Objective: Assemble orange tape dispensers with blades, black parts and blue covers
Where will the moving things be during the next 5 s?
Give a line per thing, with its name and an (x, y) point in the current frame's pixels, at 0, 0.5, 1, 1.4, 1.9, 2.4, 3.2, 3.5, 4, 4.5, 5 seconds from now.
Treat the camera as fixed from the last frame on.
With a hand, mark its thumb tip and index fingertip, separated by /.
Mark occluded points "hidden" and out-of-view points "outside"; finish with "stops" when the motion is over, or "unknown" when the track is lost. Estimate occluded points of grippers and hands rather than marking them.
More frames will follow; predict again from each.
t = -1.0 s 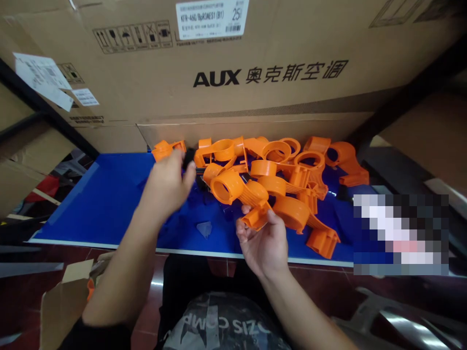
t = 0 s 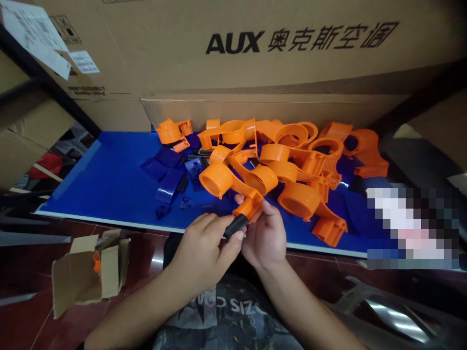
orange tape dispenser frame: (235, 186) (234, 186) (237, 187) (237, 188) (232, 192) (229, 195) (241, 193) (241, 192) (240, 190) (234, 190) (231, 190)
black roller: (235, 227) (237, 224) (243, 224) (243, 224) (247, 223) (248, 223) (265, 215) (265, 214) (264, 212) (259, 211) (256, 212)
translucent blue cover: (209, 210) (209, 210) (209, 210) (209, 210) (209, 210) (209, 210) (209, 210) (207, 211) (205, 212) (226, 221) (240, 215)
left hand: (237, 233)/(240, 221) (240, 233)/(240, 216) (236, 234)/(240, 209) (235, 236)/(240, 205) (244, 235)/(249, 215) (250, 229)/(250, 214) (193, 206)/(190, 195) (208, 212)/(199, 197) (207, 211)/(209, 197) (233, 225)/(230, 212) (240, 215)/(242, 208)
right hand: (263, 195)/(242, 198) (264, 197)/(246, 195) (270, 207)/(251, 194) (268, 213)/(250, 196) (267, 208)/(246, 200) (257, 203)/(248, 205) (271, 196)/(259, 204) (270, 195)/(256, 204) (268, 193)/(256, 201) (264, 191)/(251, 200) (261, 193)/(253, 210)

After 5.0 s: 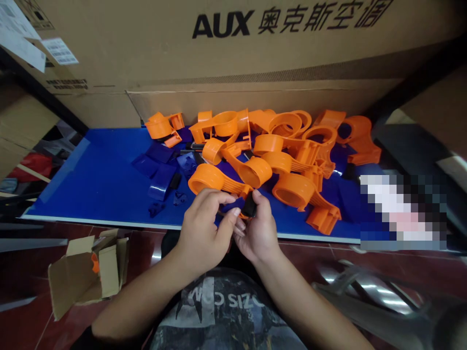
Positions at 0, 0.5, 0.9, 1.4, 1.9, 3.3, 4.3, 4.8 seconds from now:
orange tape dispenser frame: (225, 184) (224, 186) (223, 188) (221, 189) (220, 188) (220, 191) stops
translucent blue cover: (232, 208) (226, 211) (226, 214) (219, 213) (211, 216) (224, 216) (230, 215) (234, 216)
left hand: (233, 208)/(235, 201) (224, 215)/(220, 211) (224, 221)/(221, 220) (216, 221)/(218, 209) (209, 221)/(208, 214) (222, 220)/(222, 216) (223, 226)/(224, 224) (226, 228)/(232, 230)
right hand: (254, 185)/(247, 202) (254, 184)/(242, 193) (251, 186)/(240, 195) (249, 189)/(237, 196) (251, 187)/(238, 197) (247, 189)/(238, 196) (245, 188)/(235, 196) (245, 189)/(234, 198)

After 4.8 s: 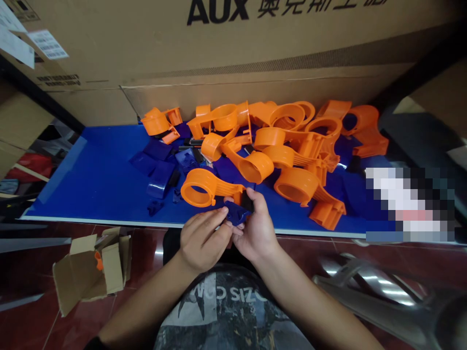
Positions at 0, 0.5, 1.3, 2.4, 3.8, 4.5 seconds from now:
black roller: (247, 201) (247, 202) (245, 205) (245, 209) (242, 203) (233, 201)
translucent blue cover: (235, 213) (233, 211) (227, 209) (226, 211) (231, 216) (217, 209)
left hand: (227, 226)/(233, 227) (226, 222)/(229, 223) (219, 206)/(214, 207) (226, 219)/(209, 211) (231, 219)/(233, 205) (218, 213)/(221, 198)
right hand: (245, 185)/(234, 195) (246, 184)/(236, 194) (248, 185)/(236, 202) (247, 188)/(236, 202) (243, 186)/(233, 195) (232, 187)/(225, 194)

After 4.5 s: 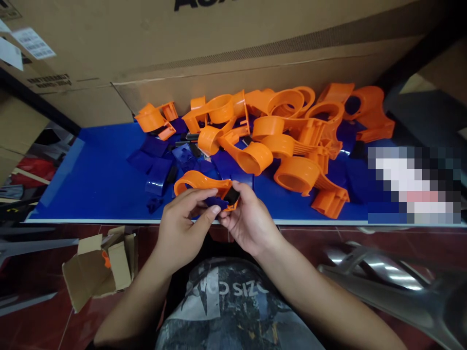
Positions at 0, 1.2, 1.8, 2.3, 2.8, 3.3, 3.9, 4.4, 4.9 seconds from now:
translucent blue cover: (215, 203) (205, 202) (208, 204) (212, 204) (215, 206) (204, 201) (213, 205) (213, 206) (210, 208)
left hand: (216, 206)/(218, 191) (206, 205)/(205, 185) (208, 206)/(207, 186) (211, 207)/(213, 190) (215, 209)/(219, 192) (201, 195)/(188, 207) (212, 205)/(201, 192) (212, 205)/(204, 200) (209, 209)/(204, 203)
right hand: (231, 180)/(223, 187) (230, 172)/(225, 189) (229, 171)/(225, 191) (231, 172)/(227, 189) (232, 173)/(229, 191) (235, 171)/(229, 188) (235, 175)/(228, 191) (233, 178)/(230, 197) (233, 180)/(228, 196)

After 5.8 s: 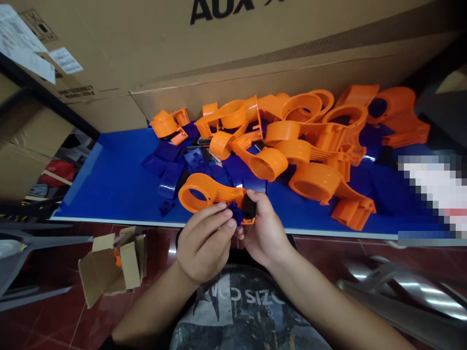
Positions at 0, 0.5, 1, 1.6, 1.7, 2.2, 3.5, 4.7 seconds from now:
orange tape dispenser frame: (217, 193) (221, 186) (224, 184) (220, 187) (220, 187) (220, 187) (227, 183) (217, 192)
black roller: (249, 207) (247, 213) (251, 220) (252, 215) (252, 215) (242, 219) (241, 212) (245, 203)
translucent blue cover: (233, 214) (237, 209) (235, 216) (245, 222) (245, 221) (233, 204) (224, 204) (235, 218)
left hand: (229, 225)/(240, 225) (225, 216)/(234, 214) (224, 220)/(223, 222) (233, 228)/(234, 229) (234, 228)/(234, 228) (228, 211)/(229, 202) (228, 203)/(215, 216) (239, 221)/(233, 210)
right hand: (245, 186)/(238, 201) (247, 188)/(243, 199) (252, 191)/(246, 196) (253, 191)/(243, 198) (252, 191)/(243, 198) (244, 192)/(239, 196) (246, 187)/(239, 190) (244, 179)/(236, 192)

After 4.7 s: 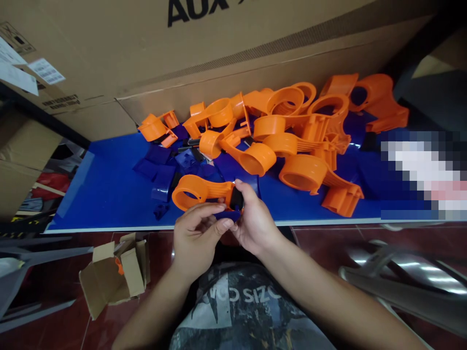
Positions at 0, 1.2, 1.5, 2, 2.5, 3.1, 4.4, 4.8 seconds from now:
orange tape dispenser frame: (208, 192) (206, 192) (207, 190) (207, 190) (209, 187) (206, 184) (204, 179) (203, 178)
black roller: (236, 199) (237, 197) (237, 195) (237, 195) (240, 190) (230, 192) (226, 186) (227, 185)
translucent blue cover: (226, 216) (224, 213) (215, 211) (204, 217) (199, 219) (194, 219) (215, 210) (229, 192)
left hand: (230, 218)/(224, 208) (224, 214)/(219, 206) (217, 213)/(209, 212) (201, 220)/(193, 220) (197, 223)/(192, 220) (198, 220)/(194, 215) (221, 211)/(211, 196) (226, 202)/(225, 185)
right hand: (233, 176)/(226, 189) (233, 178)/(225, 193) (234, 177)/(226, 192) (233, 177)/(226, 188) (234, 176)/(226, 188) (229, 167)/(222, 183) (224, 163)/(221, 175) (223, 167)/(221, 178)

